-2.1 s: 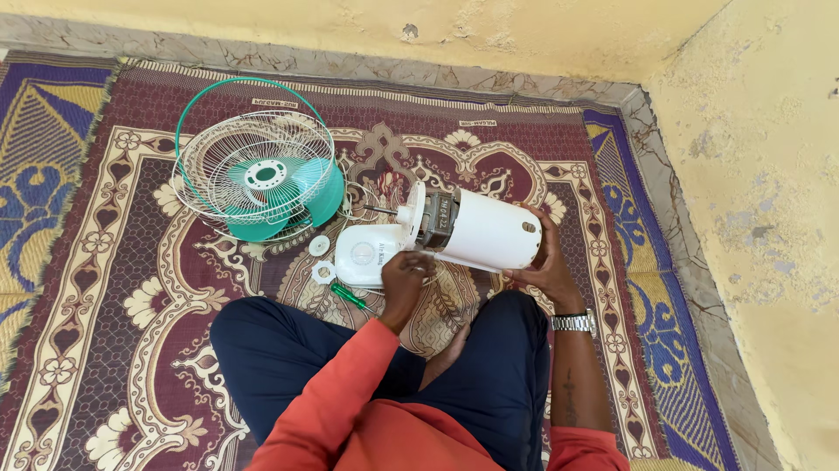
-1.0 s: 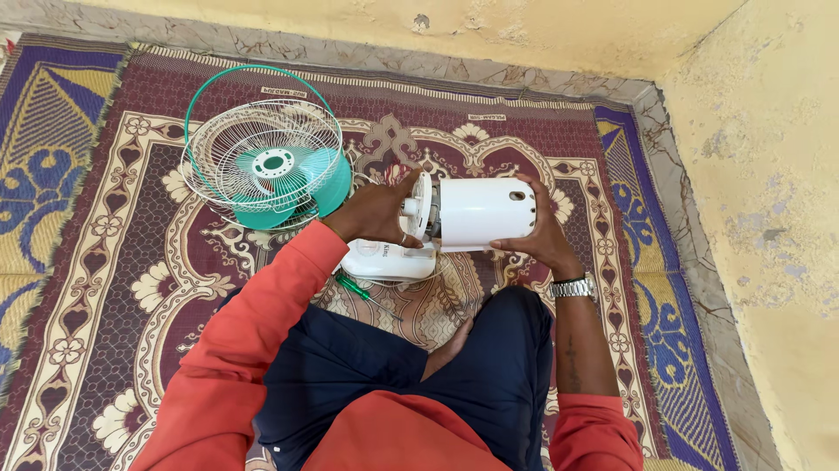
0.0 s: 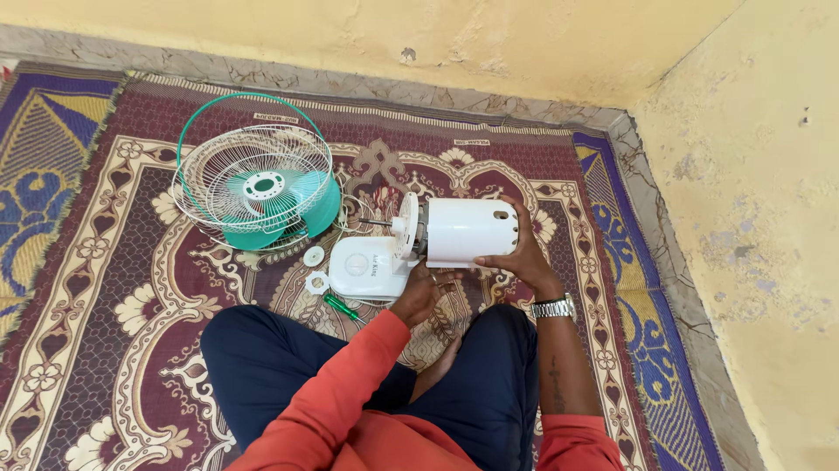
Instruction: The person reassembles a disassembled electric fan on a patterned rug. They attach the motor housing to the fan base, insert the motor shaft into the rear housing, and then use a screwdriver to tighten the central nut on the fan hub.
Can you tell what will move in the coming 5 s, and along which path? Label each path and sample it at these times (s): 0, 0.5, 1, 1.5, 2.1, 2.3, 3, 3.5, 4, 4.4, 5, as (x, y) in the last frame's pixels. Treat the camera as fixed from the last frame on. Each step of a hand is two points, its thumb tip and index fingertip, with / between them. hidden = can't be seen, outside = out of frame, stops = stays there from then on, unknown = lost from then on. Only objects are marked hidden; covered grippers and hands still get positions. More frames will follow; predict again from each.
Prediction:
white cylindrical motor cover: (471, 232) (470, 234) (469, 237) (474, 248) (470, 235) (472, 235) (473, 236) (469, 236) (477, 249) (551, 270) (544, 274)
left hand: (451, 273)/(451, 256) (444, 272)/(445, 254) (442, 271)/(442, 260) (435, 274)/(436, 263) (440, 272)/(441, 259) (438, 271)/(438, 257) (435, 271)/(436, 262) (431, 268)/(434, 263) (436, 270)/(440, 261) (434, 272)/(440, 258) (438, 262)/(447, 259)
right hand: (476, 265)/(504, 197) (474, 268)/(505, 201) (471, 277)/(505, 207) (467, 294)/(516, 231) (470, 272)/(506, 206) (472, 273)/(509, 207) (472, 277)/(509, 211) (469, 276)/(507, 211) (466, 289)/(525, 238) (541, 306)/(600, 267) (539, 308)/(591, 275)

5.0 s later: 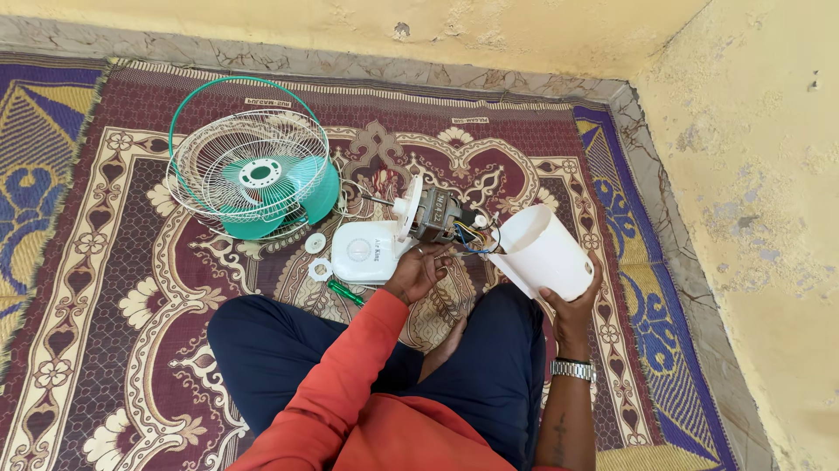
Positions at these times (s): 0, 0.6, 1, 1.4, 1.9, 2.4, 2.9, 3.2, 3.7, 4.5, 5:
white cylindrical motor cover: (543, 255) (542, 256) (537, 255) (533, 255) (509, 248) (506, 245) (488, 228) (484, 226) (470, 220) (461, 220) (451, 218)
left hand: (435, 246)/(444, 242) (444, 243)/(445, 239) (443, 244)/(443, 233) (443, 241)/(446, 236) (437, 244)/(439, 238) (436, 247)/(437, 240) (429, 248)/(433, 237) (425, 246)/(432, 236) (417, 246)/(422, 238) (364, 240)/(361, 232) (398, 190)/(412, 191)
right hand: (538, 290)/(590, 254) (537, 292)/(588, 255) (533, 291)/(583, 254) (527, 291)/(577, 249) (500, 286)/(554, 232) (497, 286)/(550, 227) (482, 266)/(528, 207) (477, 264)/(520, 206) (468, 260)/(508, 193) (459, 259)/(497, 194) (473, 225)/(495, 188)

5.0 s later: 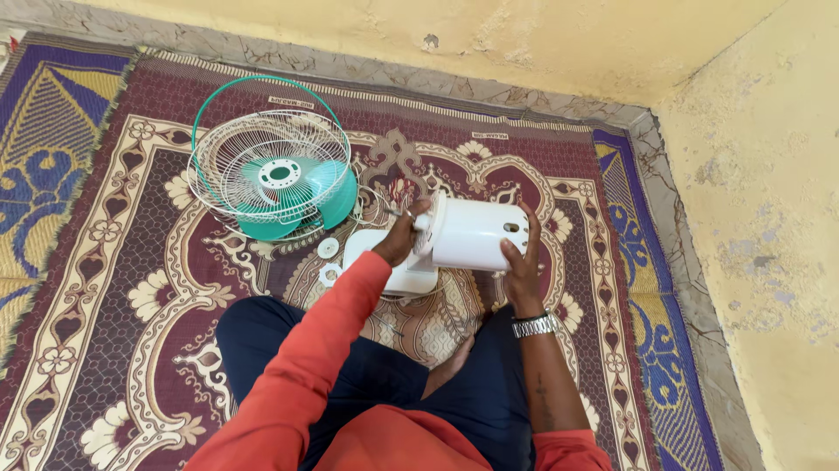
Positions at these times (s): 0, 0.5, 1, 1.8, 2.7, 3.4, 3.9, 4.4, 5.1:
left hand: (427, 202)/(438, 202) (412, 252)/(409, 239) (429, 271)/(430, 259) (386, 259)/(393, 254) (423, 211)/(429, 202) (419, 212)/(431, 204) (418, 215)/(428, 204) (417, 209)/(441, 205) (421, 214)/(435, 202)
right hand: (504, 244)/(526, 207) (502, 242)/(524, 207) (499, 238)/(521, 204) (500, 241)/(526, 207) (505, 235)/(515, 206) (503, 237)/(517, 205) (502, 251)/(520, 216) (502, 249)/(513, 214) (502, 248)/(484, 235)

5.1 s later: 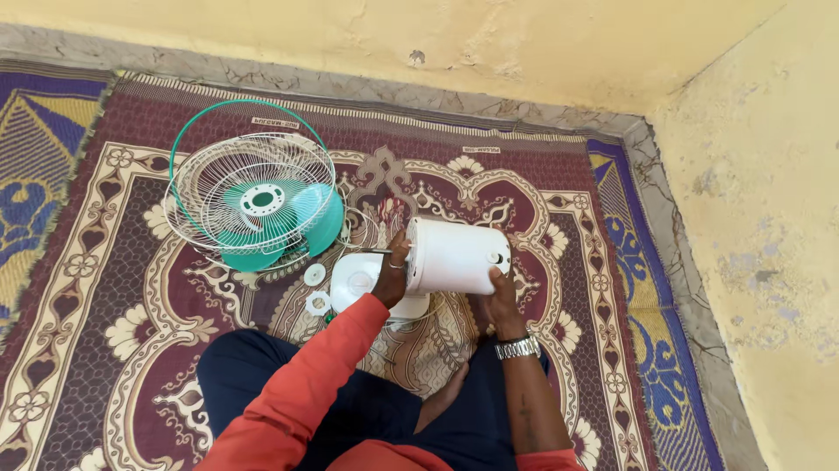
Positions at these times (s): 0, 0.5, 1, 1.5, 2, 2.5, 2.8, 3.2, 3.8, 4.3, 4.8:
left hand: (406, 242)/(421, 228) (405, 243)/(418, 229) (408, 238)/(414, 223) (404, 236)/(416, 218) (412, 301)/(364, 242) (428, 302)/(425, 209) (426, 303)/(423, 211) (427, 306)/(424, 213) (423, 298)/(421, 209) (411, 272)/(407, 209) (416, 311)/(398, 256)
right hand: (493, 272)/(476, 257) (493, 260)/(475, 243) (483, 265)/(492, 234) (484, 263)/(481, 242) (487, 262)/(488, 235) (483, 261)/(489, 228) (481, 268)/(494, 221) (482, 261)/(494, 224) (491, 273)/(500, 221) (486, 257)/(485, 230) (486, 256)/(487, 229)

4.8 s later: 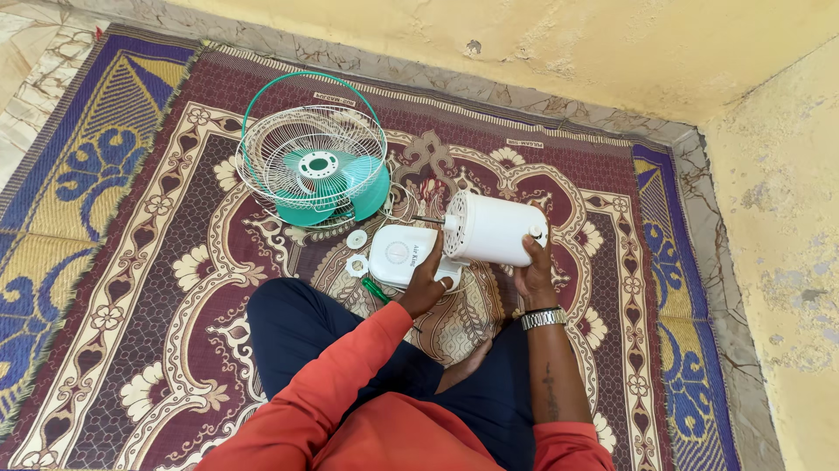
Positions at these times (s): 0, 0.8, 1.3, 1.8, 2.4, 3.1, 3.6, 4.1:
left hand: (449, 283)/(438, 230) (455, 283)/(439, 231) (455, 288)/(442, 235) (454, 225)/(450, 197) (445, 208)/(462, 204) stops
right hand: (523, 237)/(525, 216) (525, 236)/(530, 218) (526, 241)/(536, 217) (551, 256)/(528, 221) (574, 226)/(524, 200) (574, 211)/(527, 193) (581, 235)/(538, 216) (581, 253)/(542, 223)

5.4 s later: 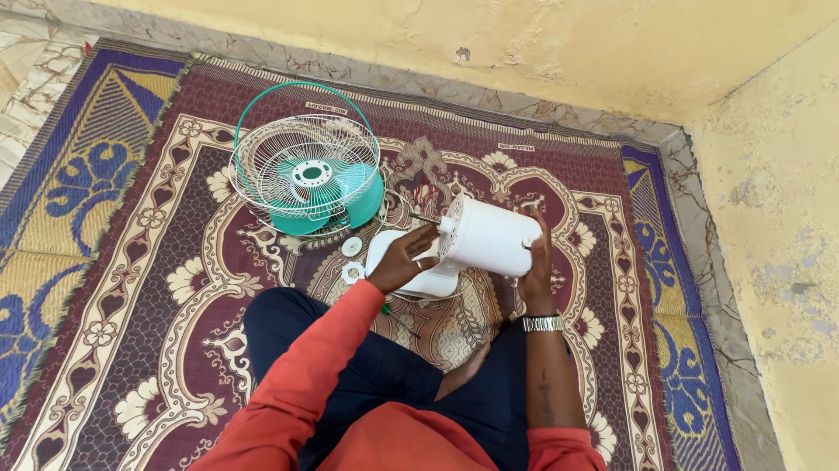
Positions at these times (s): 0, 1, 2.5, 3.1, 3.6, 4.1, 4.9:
left hand: (438, 257)/(435, 224) (446, 268)/(472, 200) (445, 262)/(446, 252) (434, 239)/(443, 230) (434, 240)/(442, 232) (436, 249)/(440, 231) (456, 254)/(445, 216)
right hand: (541, 241)/(534, 210) (537, 213)/(517, 195) (538, 212)/(515, 195) (540, 207)/(515, 191) (539, 204)/(511, 188) (538, 211)/(514, 193) (485, 277)/(526, 223)

